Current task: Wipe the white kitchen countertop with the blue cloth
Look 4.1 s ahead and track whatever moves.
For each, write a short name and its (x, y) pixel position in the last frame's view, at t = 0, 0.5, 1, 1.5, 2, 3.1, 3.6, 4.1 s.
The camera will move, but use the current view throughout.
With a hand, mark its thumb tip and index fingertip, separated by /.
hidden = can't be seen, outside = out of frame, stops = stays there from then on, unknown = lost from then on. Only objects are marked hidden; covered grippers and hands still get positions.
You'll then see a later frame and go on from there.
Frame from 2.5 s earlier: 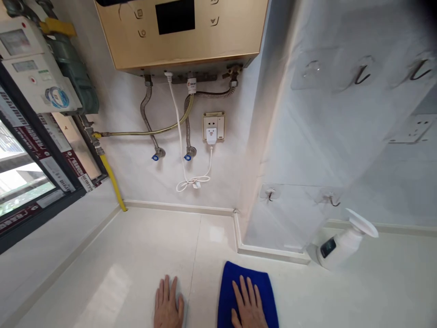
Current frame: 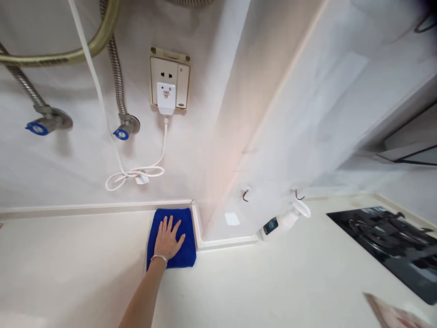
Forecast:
blue cloth: (171, 239) (170, 243) (171, 296) outside outside (152, 294) (157, 276) (169, 241)
left hand: (183, 235)/(180, 220) (181, 238)/(177, 224) (182, 287)/(178, 265) outside/(216, 309) outside/(237, 322) (158, 295)/(153, 271) (168, 269)/(161, 250) (179, 237)/(173, 222)

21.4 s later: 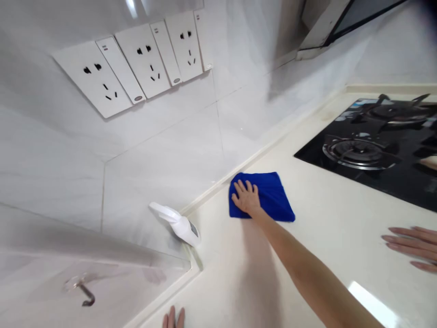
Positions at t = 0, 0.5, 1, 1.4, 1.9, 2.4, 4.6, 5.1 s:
blue cloth: (261, 196) (240, 239) outside outside outside outside outside outside
right hand: (233, 195)/(234, 184) (219, 252)/(209, 234) outside outside outside outside unknown

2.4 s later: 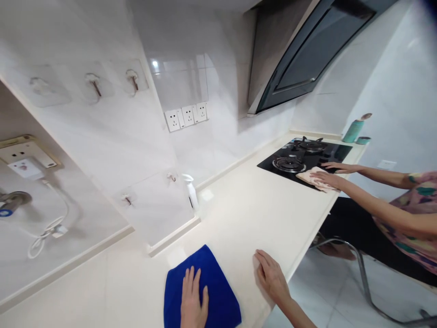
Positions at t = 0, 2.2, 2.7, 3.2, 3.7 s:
blue cloth: (201, 293) (127, 274) (160, 309) (193, 284) (206, 253)
left hand: (200, 291)/(198, 272) (142, 253)/(139, 244) (176, 287)/(168, 272) (209, 273)/(203, 254) (220, 245)/(217, 231)

